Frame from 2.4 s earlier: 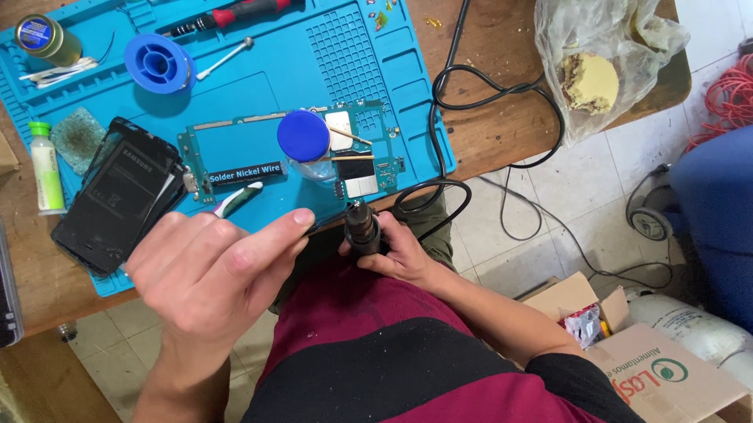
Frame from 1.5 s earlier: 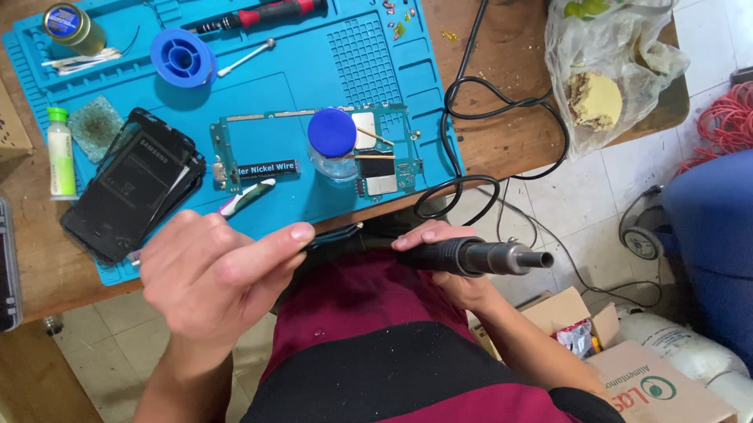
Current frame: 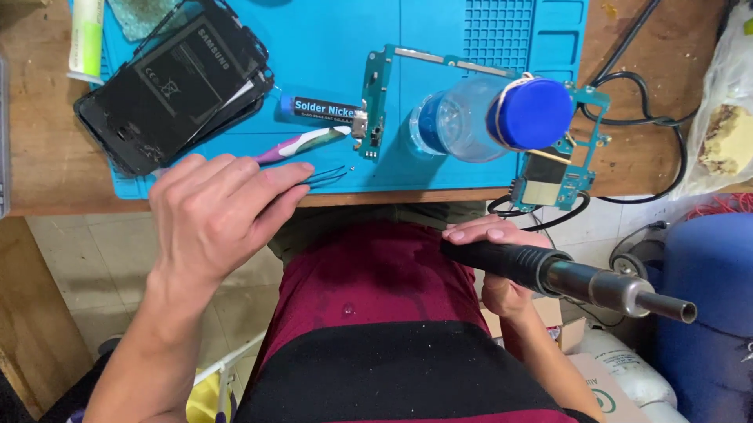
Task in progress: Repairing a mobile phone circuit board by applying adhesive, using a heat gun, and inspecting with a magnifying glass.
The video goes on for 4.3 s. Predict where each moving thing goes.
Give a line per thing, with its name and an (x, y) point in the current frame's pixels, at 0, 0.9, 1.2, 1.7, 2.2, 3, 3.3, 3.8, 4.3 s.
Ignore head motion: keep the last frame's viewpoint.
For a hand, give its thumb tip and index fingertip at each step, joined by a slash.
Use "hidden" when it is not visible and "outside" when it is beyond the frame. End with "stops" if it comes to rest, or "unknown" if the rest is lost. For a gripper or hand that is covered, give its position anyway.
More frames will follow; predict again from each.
black hot air gun handpiece: (553, 271) (577, 271) (572, 265) (568, 261) (570, 261) (575, 257) (578, 261) stops
black curved tweezers: (320, 177) (326, 182) (327, 181) (329, 180) (325, 179) (256, 178) hidden hidden hidden
left hand: (308, 178)/(305, 173) (315, 180)/(314, 180) (316, 180)/(315, 181) (316, 178)/(317, 181) (312, 175)/(309, 179) (307, 158)/(307, 161) (353, 151)/(335, 165) (336, 132)/(323, 179) (341, 134)/(323, 178)
right hand: (501, 271)/(488, 237) (520, 287)/(504, 238) (516, 285)/(504, 236) (514, 282)/(503, 234) (513, 284)/(502, 232) (518, 284)/(512, 233) (521, 285)/(513, 234) stops

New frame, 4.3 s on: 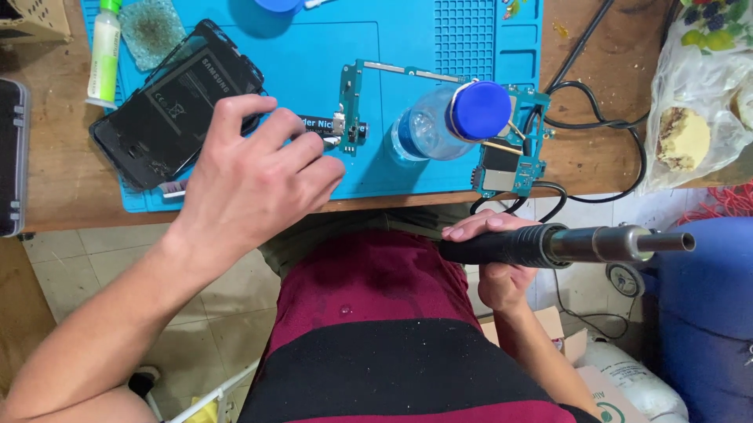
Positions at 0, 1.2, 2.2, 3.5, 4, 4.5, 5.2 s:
left hand: (326, 139)/(311, 180) (348, 168)/(333, 171) (359, 183)/(336, 187) (355, 179)/(339, 181) (357, 174)/(340, 181) (357, 165)/(340, 173) (387, 233)/(369, 234)

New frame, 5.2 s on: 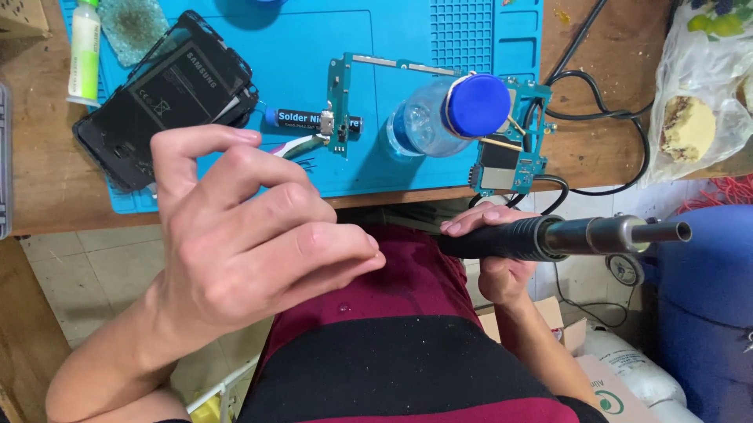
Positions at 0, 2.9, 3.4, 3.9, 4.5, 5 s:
right hand: (495, 264)/(485, 221) outside outside outside outside (700, 101)/outside

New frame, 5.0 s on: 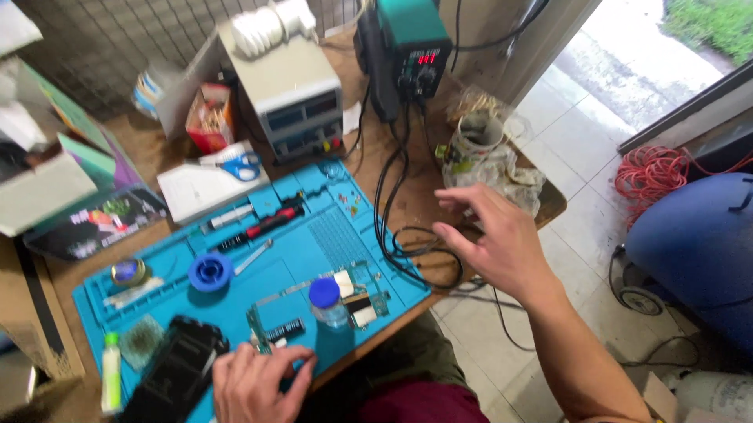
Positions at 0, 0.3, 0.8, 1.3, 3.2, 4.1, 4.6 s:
left hand: (313, 358)/(304, 352) (303, 347)/(299, 355) (298, 341)/(274, 373) (299, 352)/(271, 379) (273, 386)/(281, 373) outside outside/(368, 409)
right hand: (435, 227)/(440, 198) (425, 310)/(420, 301) (385, 342)/(381, 338) (388, 349)/(384, 353) (413, 296)/(407, 287) (424, 331)/(427, 335) (373, 337)/(364, 268)

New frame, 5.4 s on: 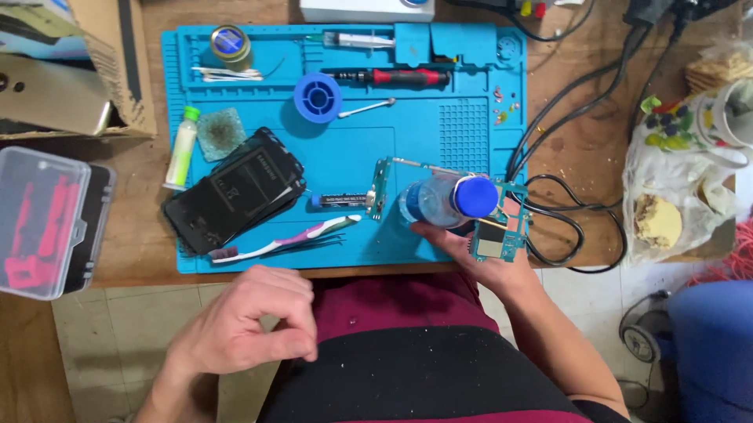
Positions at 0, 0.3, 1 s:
left hand: (322, 341)/(309, 358) (357, 364)/(356, 360) (329, 359)/(287, 353)
right hand: (417, 226)/(440, 176) (417, 229)/(434, 174) (456, 260)/(479, 265)

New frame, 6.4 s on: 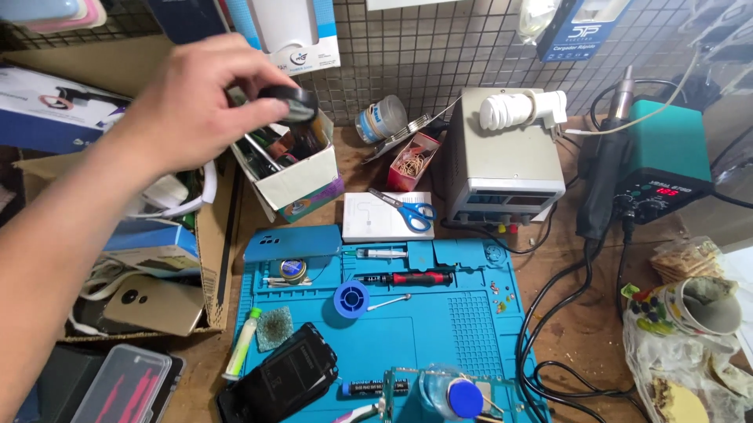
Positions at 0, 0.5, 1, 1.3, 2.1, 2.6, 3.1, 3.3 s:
black magnifying glass: (286, 103) outside outside outside outside outside outside outside
blue smartphone: (293, 243) (293, 243) (293, 243) (293, 243) (293, 243) (293, 243) (308, 240) (311, 240)
left hand: (281, 108)/(286, 94) outside outside (279, 204)/(269, 163) (277, 177)/(278, 169) (293, 258)/(287, 237) (301, 257)/(297, 241) (305, 259)/(304, 232)

